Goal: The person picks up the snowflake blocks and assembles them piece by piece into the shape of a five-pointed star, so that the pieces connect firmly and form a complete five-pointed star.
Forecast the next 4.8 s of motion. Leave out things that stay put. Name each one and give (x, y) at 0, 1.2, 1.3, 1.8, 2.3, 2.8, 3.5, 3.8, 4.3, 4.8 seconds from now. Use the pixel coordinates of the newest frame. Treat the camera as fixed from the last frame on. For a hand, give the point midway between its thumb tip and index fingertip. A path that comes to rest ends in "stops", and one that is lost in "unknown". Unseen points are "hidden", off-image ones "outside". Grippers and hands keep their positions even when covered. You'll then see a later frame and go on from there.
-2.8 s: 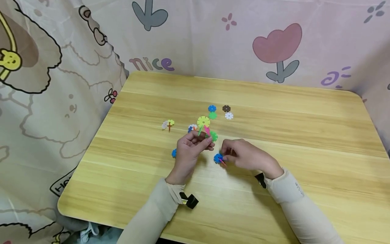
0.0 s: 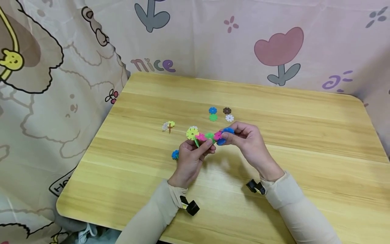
yellow, green and pink snowflake block assembly: (200, 137) (202, 138) (201, 137) (203, 138) (217, 157) (224, 165) (220, 159) (220, 160) (219, 157) (220, 156)
blue and pink snowflake block cluster: (224, 135) (224, 133) (224, 132) (224, 127) (221, 134) (218, 144) (210, 139) stops
white snowflake block: (230, 118) (230, 118) (230, 118) (230, 118) (230, 118) (230, 118) (228, 118) (228, 119) (229, 132) (225, 135)
left hand: (207, 141) (208, 141) (207, 140) (206, 140) (206, 135) (214, 144) (204, 140) stops
right hand: (221, 137) (219, 135) (218, 135) (219, 134) (221, 141) (220, 145) (226, 118) (225, 119) (228, 134) (224, 136)

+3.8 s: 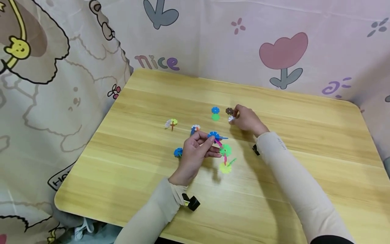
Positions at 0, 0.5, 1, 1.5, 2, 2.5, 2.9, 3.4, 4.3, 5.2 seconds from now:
yellow, green and pink snowflake block assembly: (225, 159) (224, 156) (226, 155) (228, 155) (230, 154) (232, 154) (232, 152) (234, 153) (230, 152) (217, 162)
blue and pink snowflake block cluster: (216, 138) (214, 137) (215, 136) (216, 137) (218, 137) (219, 138) (218, 137) (220, 138) (214, 139) (204, 143)
white snowflake block: (232, 119) (236, 131) (232, 133) (232, 133) (233, 133) (233, 133) (232, 132) (234, 132) (229, 133) (219, 142)
right hand: (229, 119) (234, 134) (230, 135) (230, 136) (230, 135) (231, 136) (230, 136) (231, 135) (231, 138) (211, 123)

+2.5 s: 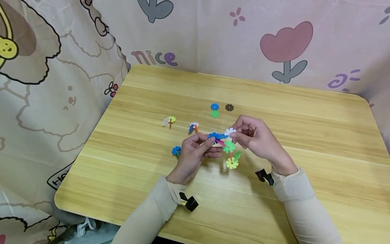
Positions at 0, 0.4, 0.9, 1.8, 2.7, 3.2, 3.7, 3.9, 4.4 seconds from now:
yellow, green and pink snowflake block assembly: (230, 155) (230, 152) (231, 153) (227, 152) (214, 163) (204, 162) stops
blue and pink snowflake block cluster: (216, 138) (216, 137) (217, 138) (211, 139) (201, 143) (200, 138) (199, 138) stops
white snowflake block: (230, 133) (229, 132) (232, 132) (226, 133) (216, 143) (213, 142) (212, 141) (213, 142) (211, 139)
white, blue and orange snowflake block cluster: (194, 127) (194, 127) (194, 127) (194, 127) (194, 127) (190, 131) (194, 129) (197, 129) (224, 125)
right hand: (229, 135) (228, 135) (229, 134) (229, 137) (209, 121) (184, 126) (190, 132) (194, 129) (222, 124)

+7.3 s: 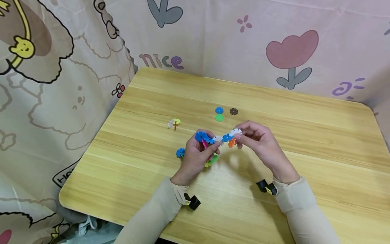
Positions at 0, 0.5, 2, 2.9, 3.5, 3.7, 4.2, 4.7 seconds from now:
yellow, green and pink snowflake block assembly: (211, 160) (212, 162) (211, 162) (227, 175) (231, 170) (231, 172) (230, 172) (228, 170)
blue and pink snowflake block cluster: (204, 139) (204, 140) (202, 139) (212, 159) (211, 162) (210, 163) (209, 163) (207, 162)
white snowflake block: (218, 140) (218, 141) (216, 138) (222, 151) (219, 150) (219, 151) (219, 150) (216, 149)
white, blue and orange snowflake block cluster: (233, 136) (234, 137) (229, 130) (225, 135) (217, 134) (217, 135) (217, 136) (214, 134)
left hand: (213, 142) (214, 143) (214, 140) (220, 142) (217, 138) (218, 140) (212, 134) (210, 134)
right hand: (232, 137) (228, 142) (227, 137) (226, 140) (228, 134) (234, 128) (214, 118) (216, 120)

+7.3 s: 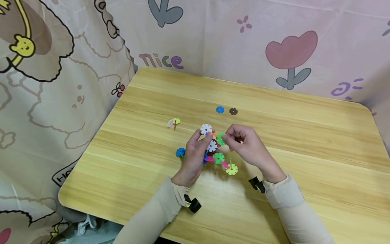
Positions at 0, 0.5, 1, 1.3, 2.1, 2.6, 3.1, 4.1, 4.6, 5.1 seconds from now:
yellow, green and pink snowflake block assembly: (225, 164) (224, 164) (225, 165) (226, 165) (230, 162) (231, 163) (232, 163) (224, 162) (212, 153) (214, 155)
blue and pink snowflake block cluster: (207, 159) (206, 159) (207, 158) (207, 160) (210, 160) (210, 161) (210, 161) (202, 161) (190, 155) (191, 156)
white snowflake block: (211, 146) (212, 146) (211, 146) (211, 147) (214, 146) (215, 148) (215, 147) (207, 147) (194, 140) (196, 141)
white, blue and orange snowflake block cluster: (207, 131) (207, 131) (208, 131) (207, 132) (207, 133) (209, 133) (209, 132) (196, 132) (182, 126) (184, 127)
green snowflake block: (221, 138) (221, 138) (221, 138) (221, 138) (222, 137) (223, 138) (223, 138) (213, 133) (197, 124) (200, 126)
left hand: (207, 132) (208, 133) (205, 129) (206, 129) (206, 130) (208, 131) (207, 130) (205, 133) (190, 124) (193, 126)
right hand: (222, 141) (221, 140) (222, 140) (221, 140) (222, 139) (222, 139) (221, 138) (210, 141) unknown

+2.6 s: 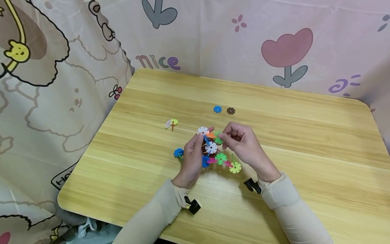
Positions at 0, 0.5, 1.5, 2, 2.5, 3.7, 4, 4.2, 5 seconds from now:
yellow, green and pink snowflake block assembly: (227, 163) (228, 163) (220, 162) (208, 153) (209, 156) (223, 167) (222, 167) (222, 167) (219, 162)
blue and pink snowflake block cluster: (206, 161) (207, 161) (198, 162) (186, 156) (187, 157) (203, 165) (203, 165) (204, 165) (205, 162)
white snowflake block: (211, 148) (212, 147) (203, 147) (190, 141) (192, 142) (211, 153) (211, 153) (211, 153) hidden
white, blue and orange snowflake block cluster: (205, 134) (205, 133) (192, 132) (177, 127) (179, 128) (201, 137) stops
green snowflake block: (218, 138) (218, 138) (208, 133) (193, 125) (195, 126) (217, 140) (217, 140) (217, 139) (214, 138)
blue and dark green snowflake block cluster: (179, 154) (179, 154) (179, 154) hidden hidden (230, 127) stops
left hand: (204, 131) (203, 130) (201, 133) (186, 125) (188, 127) (210, 140) stops
right hand: (218, 139) (217, 138) (207, 141) unknown

